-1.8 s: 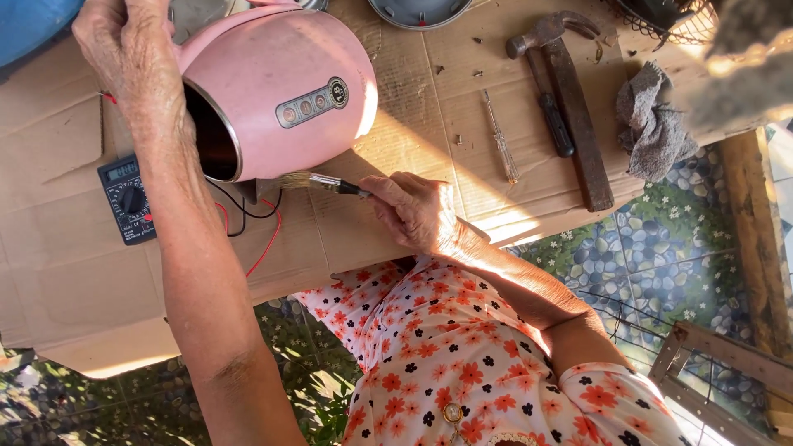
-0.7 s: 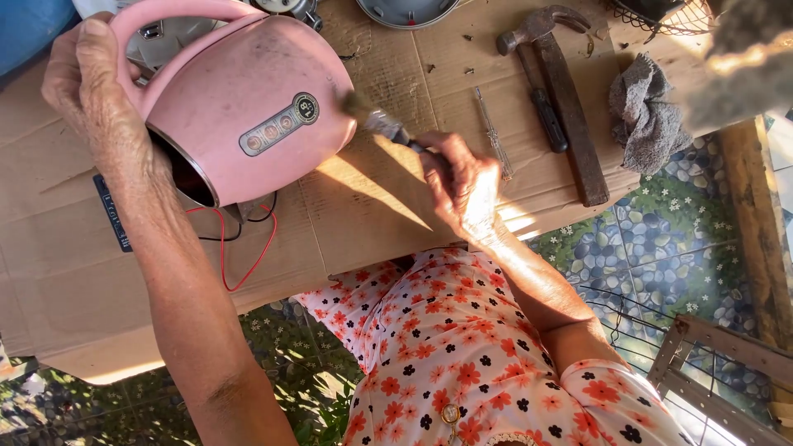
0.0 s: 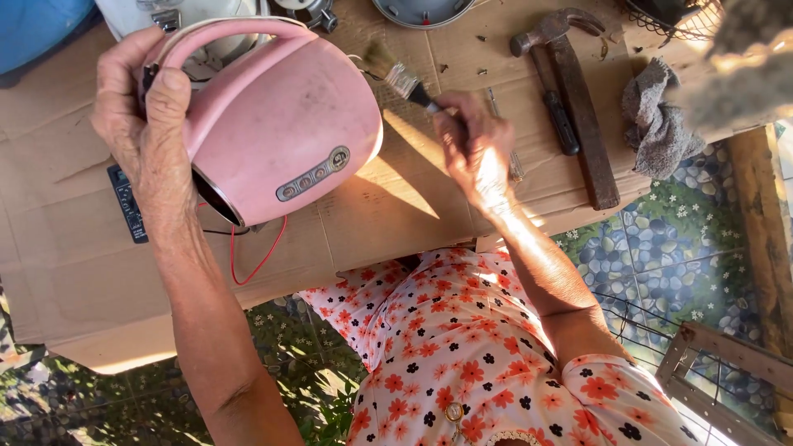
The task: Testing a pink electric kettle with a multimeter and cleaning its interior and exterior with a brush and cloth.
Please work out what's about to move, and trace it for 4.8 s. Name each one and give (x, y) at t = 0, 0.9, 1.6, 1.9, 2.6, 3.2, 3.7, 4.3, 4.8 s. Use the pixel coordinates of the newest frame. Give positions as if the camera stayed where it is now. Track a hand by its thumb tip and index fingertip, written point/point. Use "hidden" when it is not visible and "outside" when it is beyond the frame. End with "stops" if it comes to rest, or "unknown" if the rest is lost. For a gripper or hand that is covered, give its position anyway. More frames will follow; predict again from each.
pink electric kettle: (278, 124) (292, 144) (328, 138) (323, 133) (322, 90) (325, 88) (322, 88) (337, 91) (336, 112)
paintbrush with black handle: (419, 94) (354, 96) (352, 97) (493, 57) (482, 57) (483, 67) (485, 60) (453, 21) (444, 22)
left hand: (179, 75)/(160, 38) (179, 113)/(192, 56) (330, 123)/(199, 35) (293, 116)/(218, 52) (332, 101)/(292, 59) (348, 118)/(287, 48) (345, 125)/(297, 86) (370, 114)/(339, 126) (365, 170)/(361, 155)
right hand: (432, 120)/(432, 109) (399, 95)/(378, 85) (397, 111)/(387, 87) (526, 76)/(515, 62) (509, 85)/(507, 60) (528, 78)/(512, 59) (519, 65)/(510, 54) (466, 40)/(453, 63) (447, 40)/(440, 62)

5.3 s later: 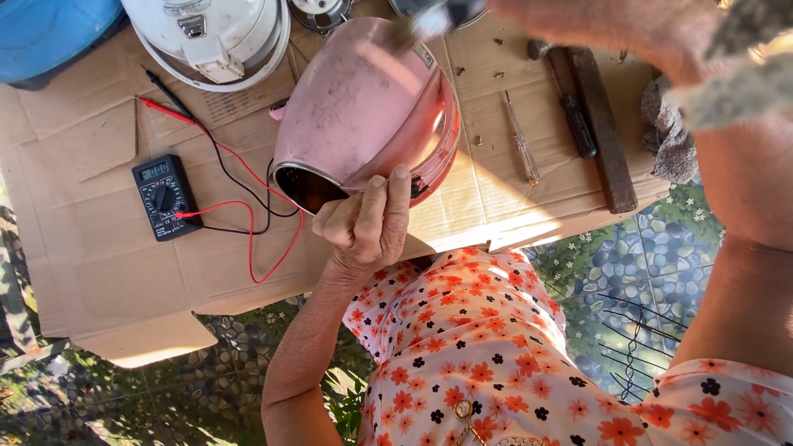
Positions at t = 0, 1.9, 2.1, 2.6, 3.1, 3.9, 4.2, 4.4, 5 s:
pink electric kettle: (365, 114) (394, 116) (389, 120) (403, 120) (425, 114) (430, 123) (430, 118) (425, 118) (397, 105)
paintbrush with black handle: (454, 12) hidden (527, 81) (499, 79) outside (406, 42) (383, 22) (400, 14) outside
left hand: (388, 176)/(402, 167) (428, 199)/(441, 188) (423, 187)/(439, 186) (447, 180)/(462, 177) (493, 190)/(506, 177) (486, 190)/(518, 188) (495, 197)/(520, 187) (492, 203)/(511, 191) (470, 170)/(454, 153)

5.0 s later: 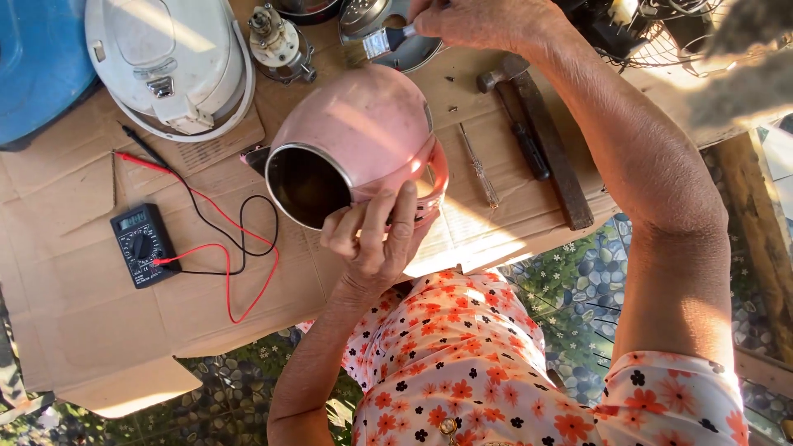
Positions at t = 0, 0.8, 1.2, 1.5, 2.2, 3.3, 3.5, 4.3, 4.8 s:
pink electric kettle: (353, 144) (343, 142) (337, 136) (331, 136) (327, 121) (337, 105) (334, 105) (328, 100) (323, 108)
paintbrush with black handle: (395, 37) (381, 93) (442, 43) (416, 105) (446, 97) (409, 148) (429, 112) (391, 187) (419, 175)
left hand: (431, 196)/(409, 184) (407, 185)/(364, 174) (403, 189)/(348, 171) (396, 188)/(339, 169) (377, 160)/(324, 142) (370, 96)/(333, 62) (371, 100)/(334, 55) (378, 74)/(330, 47) (361, 89)/(311, 63)
right hand: (424, 29)/(412, 43) (417, 88)/(404, 87) (479, 49)/(470, 50) (455, 99)/(447, 101) (481, 101)/(475, 100) (440, 159)/(429, 155) (450, 131)/(444, 137) (418, 201)/(409, 195) (433, 185)/(433, 181)

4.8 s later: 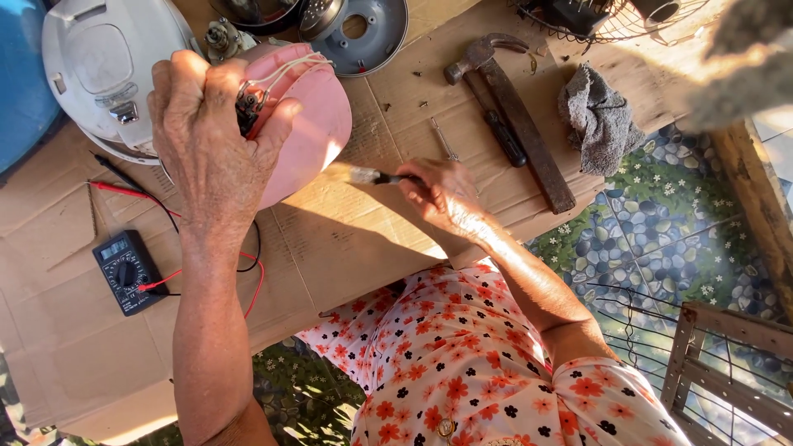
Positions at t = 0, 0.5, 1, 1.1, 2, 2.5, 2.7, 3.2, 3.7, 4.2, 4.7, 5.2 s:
pink electric kettle: (266, 121) (263, 123) (260, 126) (260, 125) (247, 146) (245, 153) (256, 146) (259, 155) (241, 168) (233, 167) (234, 163) (246, 163)
paintbrush with black handle: (384, 178) (387, 143) (351, 139) (362, 132) (370, 157) (387, 149) (381, 143) (391, 143) (345, 117) (361, 111) (390, 99) (406, 106)
left hand: (304, 99)/(247, 77) (294, 102)/(242, 84) (292, 110)/(240, 92) (284, 108)/(232, 90) (239, 142)/(187, 110) (211, 138)/(163, 120) (215, 143)/(171, 126) (195, 161)/(168, 142) (171, 176)/(151, 152) (178, 181)/(157, 144) (206, 188)/(178, 155) (243, 190)/(213, 154)
right hand: (399, 186)/(399, 183) (411, 165)/(398, 158) (376, 161)/(362, 166) (382, 153)/(369, 157) (390, 178)/(380, 184) (406, 170)/(396, 176) (401, 166)/(390, 171) (411, 165)/(401, 168) (379, 125)/(372, 114) (395, 111)/(389, 103) (415, 103)/(412, 101) (440, 116)/(433, 107)

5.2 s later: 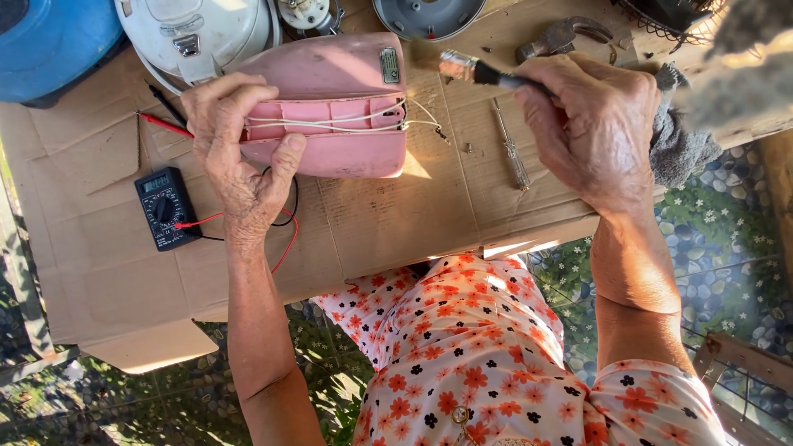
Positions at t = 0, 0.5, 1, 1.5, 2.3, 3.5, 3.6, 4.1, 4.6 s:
pink electric kettle: (312, 107) (295, 113) (294, 119) (298, 116) (297, 116) (307, 108) stops
paintbrush with black handle: (486, 74) (493, 90) (450, 77) (449, 85) (440, 99) (433, 93) (439, 95) (429, 101) (437, 86)
left hand: (304, 135)/(281, 92) (274, 151)/(249, 112) (272, 162)/(246, 129) (283, 154)/(244, 132) (282, 151)/(245, 129) (283, 141)/(245, 117) stops
right hand: (521, 91)/(515, 80) (524, 100)/(519, 96) (484, 83)/(477, 82) (473, 93)/(467, 91) (473, 107)/(465, 93) (461, 105)/(457, 93) (464, 107)/(460, 99) (457, 108)/(455, 106) (462, 104)/(454, 96)

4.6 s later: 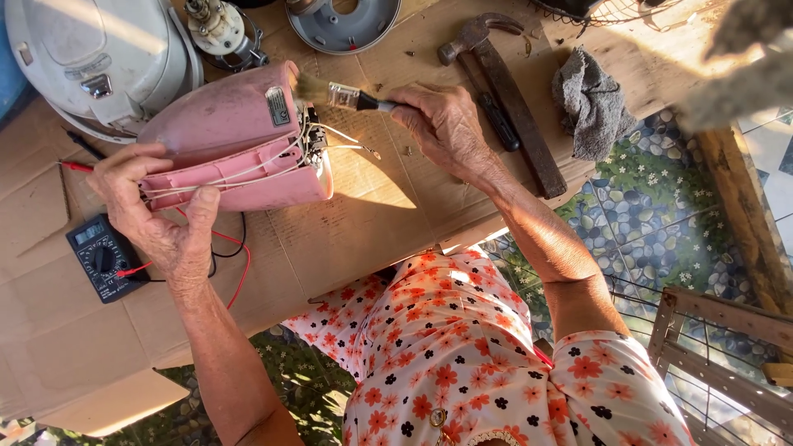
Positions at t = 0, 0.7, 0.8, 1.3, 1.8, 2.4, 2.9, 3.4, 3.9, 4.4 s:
pink electric kettle: (234, 140) (237, 140) (237, 140) (239, 140) (239, 139) (237, 140) (223, 155) (209, 165) (228, 149) (206, 152)
paintbrush with black handle: (367, 102) (359, 111) (371, 106) (365, 102) (375, 89) (367, 105) (369, 119) (370, 118) (391, 102) (365, 128)
left hand: (216, 184)/(169, 167) (219, 185)/(171, 167) (219, 186)/(172, 168) (219, 187)/(172, 169) (219, 188)/(172, 170) (216, 183)/(169, 163) (217, 183)/(167, 157) (215, 172)/(156, 150) (229, 138)/(150, 107) (184, 127)/(120, 110)
right hand: (394, 116)/(385, 109) (387, 114)/(381, 109) (392, 109)/(390, 107) (393, 109)/(384, 97) (399, 95)/(398, 88) (397, 106)/(391, 98) (394, 130)/(380, 116) (397, 126)/(382, 111) (412, 113)/(400, 102) (398, 131)/(383, 125)

